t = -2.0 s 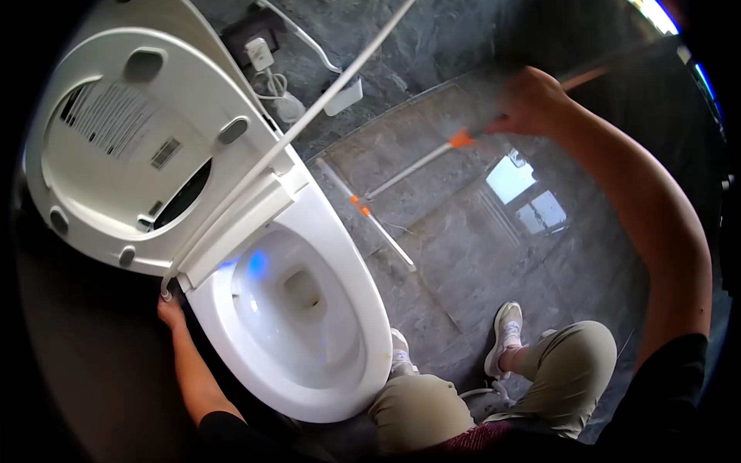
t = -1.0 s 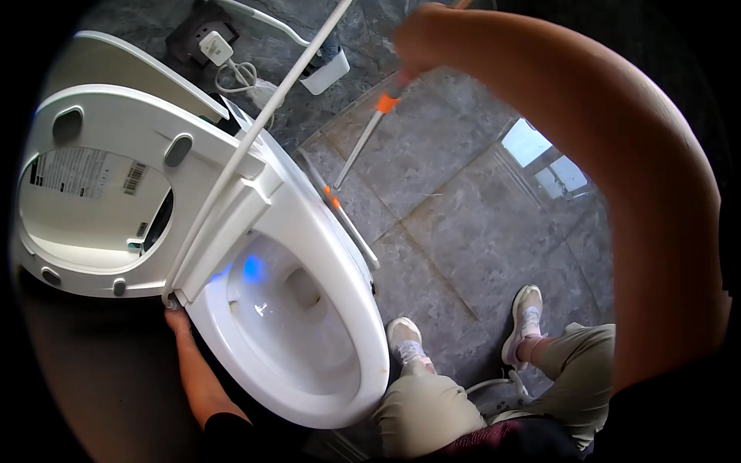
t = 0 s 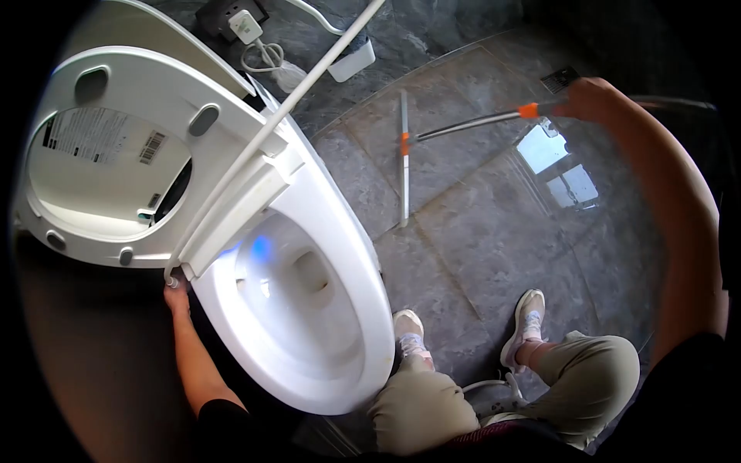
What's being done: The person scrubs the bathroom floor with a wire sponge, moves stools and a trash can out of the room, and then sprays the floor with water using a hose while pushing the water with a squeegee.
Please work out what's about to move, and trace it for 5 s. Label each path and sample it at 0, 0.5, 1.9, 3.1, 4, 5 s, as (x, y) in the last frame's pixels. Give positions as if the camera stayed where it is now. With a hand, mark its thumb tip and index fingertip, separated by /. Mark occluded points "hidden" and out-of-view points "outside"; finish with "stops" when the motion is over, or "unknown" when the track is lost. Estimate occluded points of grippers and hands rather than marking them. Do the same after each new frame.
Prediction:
long-handled floor squeegee with orange fittings: (528, 111) (510, 198) outside (593, 459) outside (533, 411)
white spray nozzle with hose: (173, 281) (184, 336) (297, 461) outside outside (406, 454)
left hand: (182, 274)/(179, 276) (191, 326)/(186, 328) outside/(295, 460) outside outside (418, 453)/(407, 449)
right hand: (554, 114)/(582, 110) (546, 211)/(570, 212) outside outside outside (543, 428)/(544, 425)

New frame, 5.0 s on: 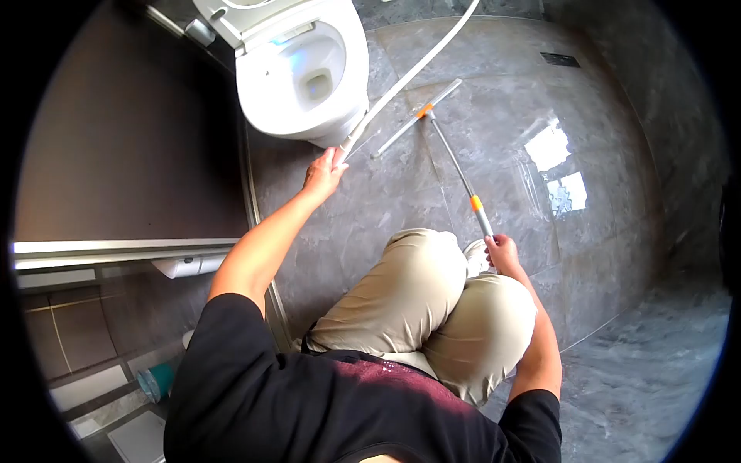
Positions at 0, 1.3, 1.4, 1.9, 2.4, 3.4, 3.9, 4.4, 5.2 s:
long-handled floor squeegee with orange fittings: (476, 204) (536, 98) (536, 119) (455, 167) (557, 176) (532, 378) (574, 313) (583, 274) (530, 381)
white spray nozzle with hose: (336, 161) (369, 105) (362, 109) (342, 125) (387, 112) (493, 106) (493, 106) (510, 113) (526, 124)
left hand: (347, 164)/(339, 153) (376, 110)/(367, 101) (371, 112)/(362, 103) (354, 128)/(344, 117) (397, 114)/(386, 105) (508, 103)/(492, 104) (506, 100)/(493, 105) (525, 102)/(515, 110) (542, 116)/(532, 121)
right hand: (489, 240)/(491, 245) (558, 111)/(566, 120) (558, 138)/(564, 145) (477, 196)/(479, 196) (582, 206)/(584, 207) (515, 409)/(531, 399) (562, 344)/(573, 334) (576, 299)/(583, 293) (513, 405)/(526, 399)

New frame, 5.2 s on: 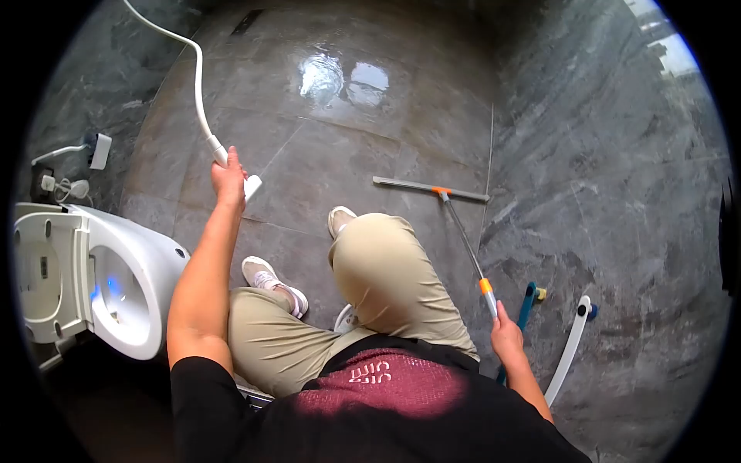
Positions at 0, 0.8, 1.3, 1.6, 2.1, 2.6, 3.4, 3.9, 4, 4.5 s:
long-handled floor squeegee with orange fittings: (485, 286) (472, 196) (475, 146) (508, 116) (526, 78) (483, 48) (360, 4) (491, 16) (501, 24) (466, 5)
white spray nozzle with hose: (233, 170) (250, 153) (258, 104) (269, 71) (288, 53) (287, 15) (267, 24) (254, 25) (262, 21) (285, 1)
left hand: (232, 147)/(234, 159) (245, 128)/(249, 141) (255, 74)/(254, 87) (265, 36)/(265, 53) (281, 27)/(281, 40) outside/(285, 8) (275, 12)/(266, 24) (257, 13)/(254, 24) (259, 7)/(258, 16) outside
right hand: (495, 316)/(500, 297) (483, 228)/(486, 212) (489, 170)/(488, 165) (525, 137)/(531, 135) (537, 86)/(540, 88) (496, 52)/(499, 55) (379, 2)/(383, 7) (498, 16)/(501, 19) (505, 25)/(511, 27) (465, 8)/(469, 8)

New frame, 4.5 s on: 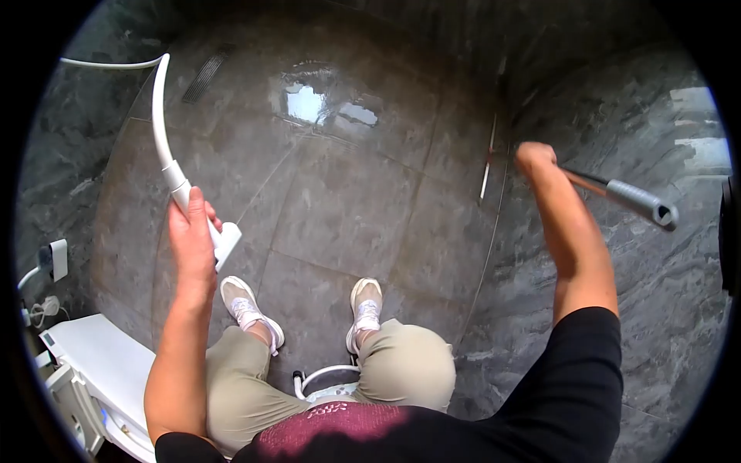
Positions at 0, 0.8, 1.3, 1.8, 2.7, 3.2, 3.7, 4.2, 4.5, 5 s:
long-handled floor squeegee with orange fittings: (524, 159) (531, 113) (513, 117) (450, 60) (455, 321) (331, 218) (385, 299) (155, 340) (107, 323) (135, 173)
white spray nozzle with hose: (210, 228) (191, 202) (203, 196) (190, 190) (135, 274) (131, 273) (109, 273) (72, 342) (80, 357) (90, 356)
left hand: (195, 188)/(202, 200) (177, 167)/(182, 177) (186, 165)/(193, 171) (174, 158)/(183, 162) (122, 250)/(136, 255) (120, 252)/(134, 258) (105, 265)/(110, 268) (68, 337)/(70, 337) (79, 350)/(77, 353) (86, 346)/(85, 349)
right hand: (522, 167)/(526, 164) (540, 117)/(545, 117) (510, 119)/(513, 117) (447, 68)/(448, 63) (471, 344)/(472, 328) (359, 245)/(356, 230) (412, 323)/(410, 303) (174, 339)/(166, 325) (113, 307)/(111, 299) (144, 163)/(143, 152)

